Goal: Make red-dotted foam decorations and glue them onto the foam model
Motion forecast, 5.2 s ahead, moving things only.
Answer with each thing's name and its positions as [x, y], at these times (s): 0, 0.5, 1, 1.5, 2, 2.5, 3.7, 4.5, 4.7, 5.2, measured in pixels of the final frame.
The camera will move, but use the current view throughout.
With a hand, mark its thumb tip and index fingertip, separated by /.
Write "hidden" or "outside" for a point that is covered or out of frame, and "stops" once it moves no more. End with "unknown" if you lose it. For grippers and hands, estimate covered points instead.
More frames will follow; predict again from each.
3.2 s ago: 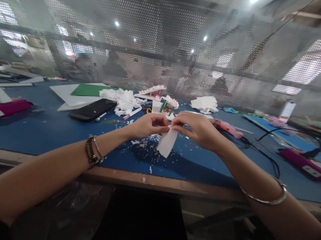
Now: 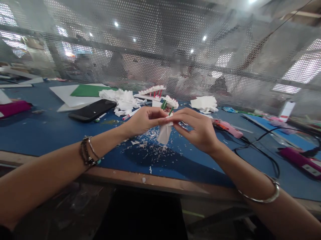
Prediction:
small white tissue piece: [165, 131] [168, 134] [170, 135] [174, 128] [172, 125] [170, 122] [169, 123] [169, 130] [171, 130] [170, 124]
left hand: [169, 121]/[169, 122] [170, 123]/[171, 125] [171, 123]/[175, 125] [173, 120]/[174, 119] [171, 121]/[174, 117] [170, 121]/[173, 107] [170, 120]/[171, 107] [171, 122]/[174, 118] [171, 122]/[174, 119] [169, 122]/[173, 121]
right hand: [173, 124]/[166, 124] [173, 125]/[169, 124] [173, 126]/[172, 128] [174, 119]/[175, 121] [176, 118]/[176, 119] [176, 119]/[175, 119] [171, 121]/[172, 120] [174, 120]/[174, 123] [175, 120]/[176, 124] [225, 111]/[229, 116]

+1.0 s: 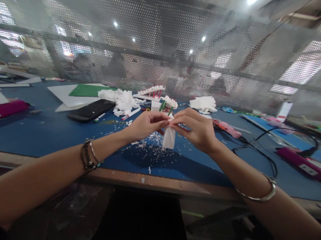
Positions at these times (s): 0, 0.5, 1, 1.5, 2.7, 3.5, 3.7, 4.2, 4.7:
small white tissue piece: [169, 135] [173, 128] [171, 125] [169, 122] [169, 123] [169, 130] [170, 130] [169, 125] [171, 118]
pink hot glue gun: [226, 127] [226, 127] [226, 127] [226, 127] [226, 127] [226, 127] [226, 127] [226, 127] [224, 101]
left hand: [170, 123]/[174, 125] [172, 120]/[174, 119] [171, 121]/[173, 118] [169, 121]/[172, 108] [169, 120]/[171, 108] [170, 123]/[174, 118] [171, 122]/[173, 119] [168, 122]/[172, 121] [166, 124]/[169, 123]
right hand: [172, 126]/[171, 128] [173, 119]/[174, 121] [175, 119]/[176, 120] [175, 119]/[174, 119] [170, 122]/[171, 121] [173, 120]/[174, 124] [174, 120]/[175, 124] [224, 111]/[228, 116] [219, 109]/[226, 114]

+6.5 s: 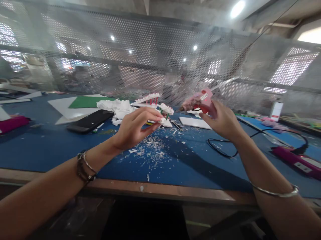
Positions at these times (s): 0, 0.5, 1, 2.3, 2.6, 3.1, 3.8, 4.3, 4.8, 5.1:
small white tissue piece: [166, 123] [163, 131] [165, 134] [171, 140] [171, 139] [172, 140] [173, 141] [173, 140] stops
pink hot glue gun: [199, 102] [212, 120] [221, 132] [229, 134] stops
left hand: [159, 123]/[160, 123] [161, 123]/[159, 120] [163, 125]/[162, 123] [168, 134]/[168, 132] [168, 135]/[168, 133] [168, 136]/[168, 135] [168, 138]/[170, 137] [169, 137]/[169, 136] [169, 137]/[170, 136] [167, 136]/[168, 134]

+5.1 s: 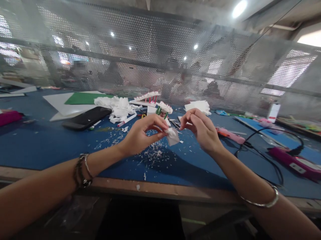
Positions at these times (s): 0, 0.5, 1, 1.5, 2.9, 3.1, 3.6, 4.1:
right hand: [189, 116]/[187, 122] [183, 119]/[184, 123] [180, 121]/[181, 128] [176, 127]/[178, 129] [178, 123]/[177, 131] [182, 119]/[183, 130] [179, 123]/[177, 126] [176, 125]/[182, 133]

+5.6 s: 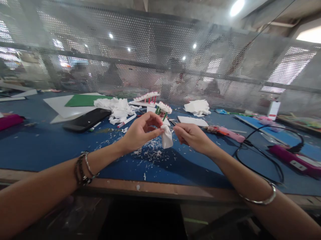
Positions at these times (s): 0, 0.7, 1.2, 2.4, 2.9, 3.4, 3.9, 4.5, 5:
small white tissue piece: [167, 136] [166, 136] [167, 136] [166, 141] [166, 144] [163, 138] stops
left hand: [164, 131]/[160, 125] [164, 131]/[161, 125] [165, 131]/[161, 126] [166, 136]/[164, 129] [166, 139]/[162, 129] [170, 146]/[170, 131] [170, 139]/[162, 155] [172, 141]/[171, 151] [172, 143]/[163, 150]
right hand: [172, 128]/[181, 139] [172, 130]/[180, 140] [172, 132]/[173, 135] [174, 129]/[172, 128] [166, 142]/[161, 136] [164, 137]/[166, 135] [165, 137]/[162, 134] [167, 136]/[162, 135] [170, 129]/[165, 132]

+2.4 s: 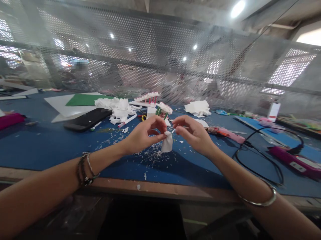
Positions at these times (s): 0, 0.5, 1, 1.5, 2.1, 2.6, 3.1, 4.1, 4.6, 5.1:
small white tissue piece: [167, 141] [166, 144] [164, 138] [164, 137] [164, 137] [165, 138] [164, 136] [162, 131] stops
left hand: [167, 136]/[165, 129] [167, 139]/[163, 129] [170, 147]/[170, 131] [171, 139]/[162, 156] [173, 141]/[172, 151] [173, 144]/[163, 150] [171, 141]/[163, 147] [166, 136]/[161, 143] stops
right hand: [174, 129]/[172, 128] [166, 143]/[162, 136] [165, 138]/[167, 135] [166, 137]/[163, 134] [168, 137]/[163, 135] [171, 130]/[166, 132] [173, 125]/[174, 135] [172, 128]/[175, 141] [170, 137]/[179, 139] [170, 130]/[173, 140]

